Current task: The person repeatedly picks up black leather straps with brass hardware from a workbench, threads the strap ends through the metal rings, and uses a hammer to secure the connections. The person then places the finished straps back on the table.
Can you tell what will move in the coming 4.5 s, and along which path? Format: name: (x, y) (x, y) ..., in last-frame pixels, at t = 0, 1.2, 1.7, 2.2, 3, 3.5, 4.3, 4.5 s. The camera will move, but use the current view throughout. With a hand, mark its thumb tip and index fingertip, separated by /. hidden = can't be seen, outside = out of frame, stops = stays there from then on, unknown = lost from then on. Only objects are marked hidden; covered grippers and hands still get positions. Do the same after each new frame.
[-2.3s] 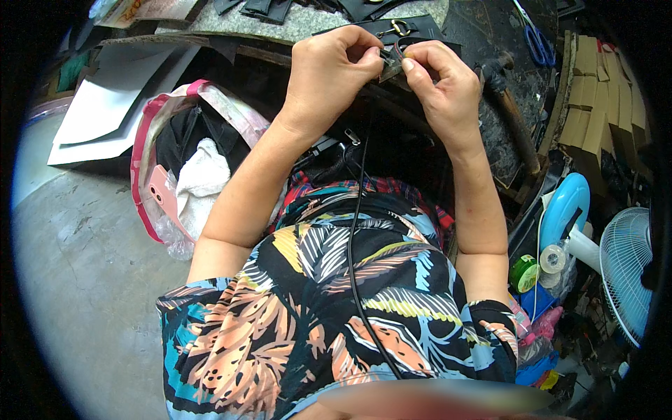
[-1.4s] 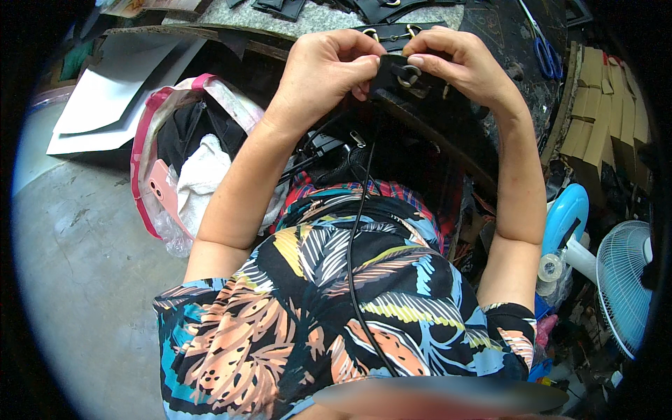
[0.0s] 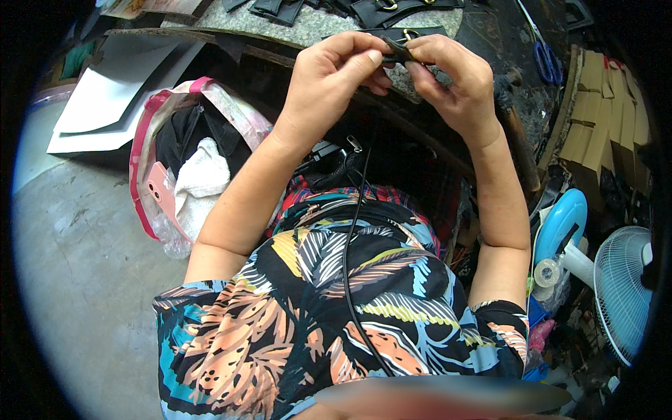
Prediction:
black leather strap with brass horsebit: (397, 52) (391, 65) (399, 63) (391, 65) (379, 67) (389, 65) (427, 66) (432, 66)
left hand: (380, 60)/(387, 51) (378, 49)/(374, 29) (377, 65)/(368, 36) (372, 61)/(366, 35) (351, 67)/(353, 52) (370, 66)/(372, 50) (376, 79)/(383, 67) (394, 87)/(404, 71)
right hand: (408, 60)/(411, 53) (408, 70)/(399, 50) (406, 60)/(403, 39) (399, 74)/(394, 61) (400, 66)/(398, 49) (409, 70)/(406, 64) (399, 97)/(401, 83) (411, 100)/(409, 86)

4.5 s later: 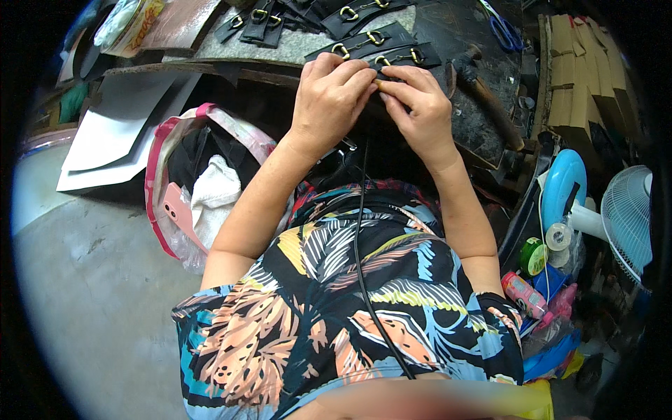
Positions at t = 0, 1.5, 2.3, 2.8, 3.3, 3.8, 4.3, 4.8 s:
left hand: (369, 85)/(374, 69) (391, 70)/(382, 62) (386, 68)/(378, 63) (387, 66)/(379, 61) (386, 64)/(376, 58) (386, 81)/(384, 58) (383, 78)/(389, 56) (382, 77)/(396, 61)
right hand: (386, 94)/(381, 82) (403, 60)/(399, 48) (393, 59)/(395, 52) (391, 64)/(393, 50) (403, 50)/(392, 47) (402, 55)/(397, 52) (408, 57)/(406, 58) (409, 57)/(407, 57)

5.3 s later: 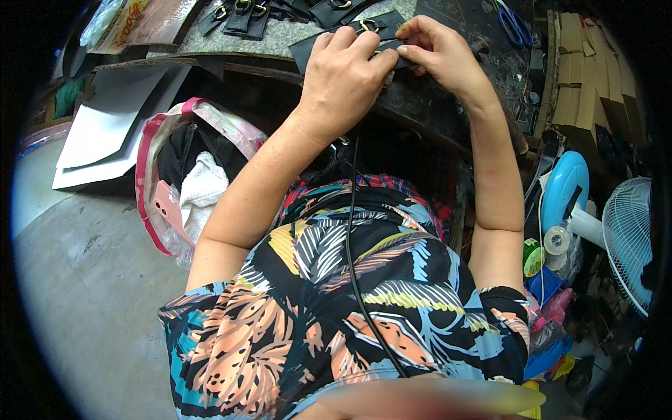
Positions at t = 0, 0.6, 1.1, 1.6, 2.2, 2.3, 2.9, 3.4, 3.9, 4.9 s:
black leather strap with brass horsebit: (391, 50) (372, 60) (351, 66) (351, 66) (349, 64) (349, 65) (356, 65) (373, 62) stops
hammer with wooden handle: (504, 115) (504, 115) (504, 115) (504, 115) (485, 83) (484, 83) (464, 47) (431, 60) (391, 75) (436, 26)
left hand: (379, 67)/(388, 57) (357, 66)/(361, 37) (344, 84)/(328, 55) (319, 84)/(305, 64) (312, 75)/(313, 66) (312, 76)/(314, 67) (320, 77)/(322, 68) (332, 52)/(334, 35) (302, 61)/(304, 45) (314, 63)/(309, 40)
right hand: (400, 47)/(400, 37) (402, 75)/(389, 59) (395, 76)/(383, 59) (393, 83)/(384, 60) (483, 93)/(497, 75) (488, 93)/(501, 77) (457, 71)/(460, 55) (439, 81)/(446, 60) (395, 91)/(394, 58) (451, 36)/(453, 22)

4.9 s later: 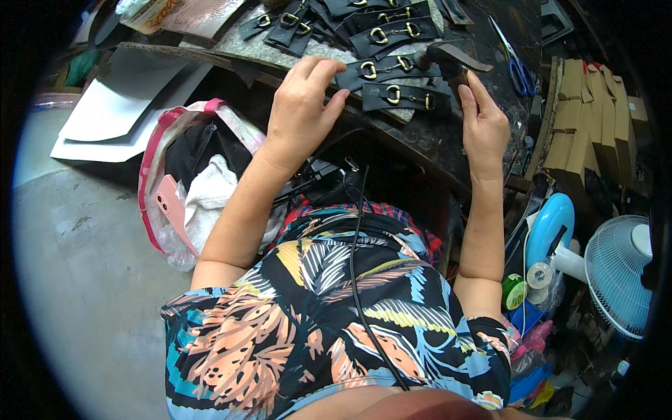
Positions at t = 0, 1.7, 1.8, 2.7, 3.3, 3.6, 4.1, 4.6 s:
black leather strap with brass horsebit: (410, 99) (417, 82) (422, 76) (413, 21) (411, 11) (414, 10) (413, 9) (369, 28)
black leather strap with brass horsebit: (386, 68) (397, 99) (398, 93) (414, 34) (413, 24) (417, 25) stops
hammer with wooden handle: (456, 73) (497, 106) stops
black leather strap with brass horsebit: hidden hidden hidden outside outside outside (475, 23) (526, 39)
black leather strap with brown underside: hidden (460, 9) (460, 9) (460, 15) (460, 19) (468, 41) (459, 40) (459, 40)
left hand: (341, 89)/(342, 67) (368, 124)/(383, 75) (365, 119)/(382, 72) (387, 51)/(398, 43) (386, 40)/(397, 34) (389, 42)/(397, 34) (391, 41)/(398, 32) (395, 41)/(404, 19)
right hand: (466, 83)/(470, 70) (433, 94)/(438, 74) (440, 89)/(444, 70) (444, 15)/(448, 8) (473, 33)/(475, 29) (469, 40)/(471, 39) (476, 42)/(476, 26) (526, 55)/(520, 35)

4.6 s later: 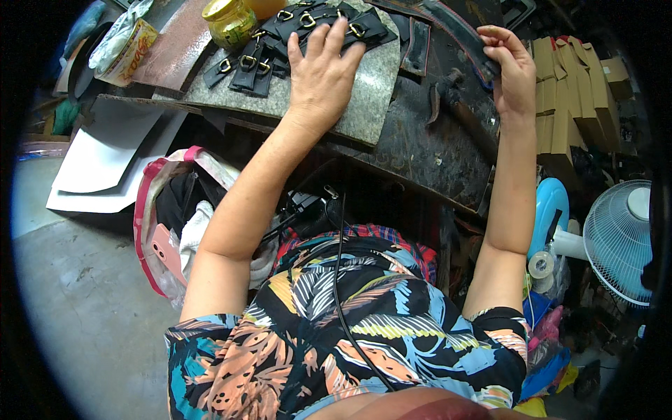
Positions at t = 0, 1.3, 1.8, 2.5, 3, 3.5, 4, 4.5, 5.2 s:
black leather strap with brass horsebit: (462, 38) (334, 119) (334, 105) (353, 105) (359, 100) (332, 110) (318, 115) (324, 114) (294, 114)
left hand: (353, 63)/(358, 39) (303, 112)/(298, 94) (333, 112)/(330, 98) (357, 108)/(351, 93) (365, 98)/(358, 84) (311, 97)/(316, 83) (313, 120)/(304, 101) (310, 110)/(305, 105) (325, 110)/(312, 89)
right hand: (485, 48)/(476, 29) (381, 93)/(385, 91) (389, 93)/(393, 61) (382, 97)/(377, 76) (375, 95)/(376, 78) (380, 95)/(382, 64) (370, 101)/(370, 84) (374, 101)/(374, 85) (334, 109)/(332, 99)

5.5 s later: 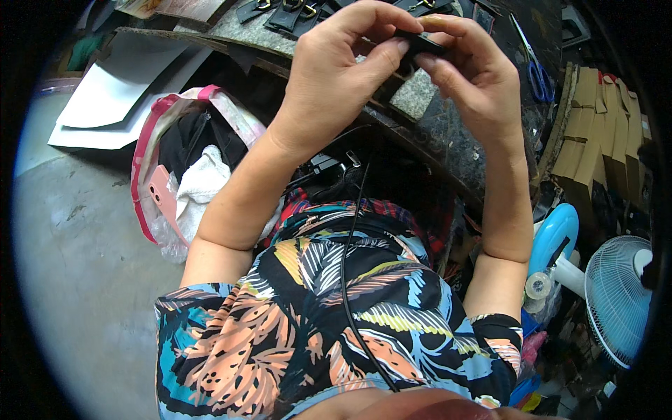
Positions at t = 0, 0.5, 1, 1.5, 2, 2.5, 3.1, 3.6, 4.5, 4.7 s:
black leather strap with brass horsebit: (415, 47) (401, 78) (412, 80) (418, 76) (422, 75) (416, 72) (419, 76) (415, 77) (394, 81) (368, 83)
left hand: (391, 53)/(393, 24) (382, 72)/(397, 56) (409, 64)/(419, 52) (418, 58)/(426, 51) (429, 91)/(439, 51) (423, 82)/(432, 50) (410, 86)/(413, 67) (404, 85)/(407, 71) (352, 90)/(350, 64) (349, 80)/(347, 61)
right hand: (425, 57)/(423, 22) (435, 69)/(417, 59) (438, 71)/(419, 67) (440, 73)/(422, 67) (439, 67)/(422, 67) (430, 71)/(417, 65) (429, 68)/(425, 69) (415, 76)/(422, 64) (430, 80)/(424, 66) (385, 93)/(374, 80)

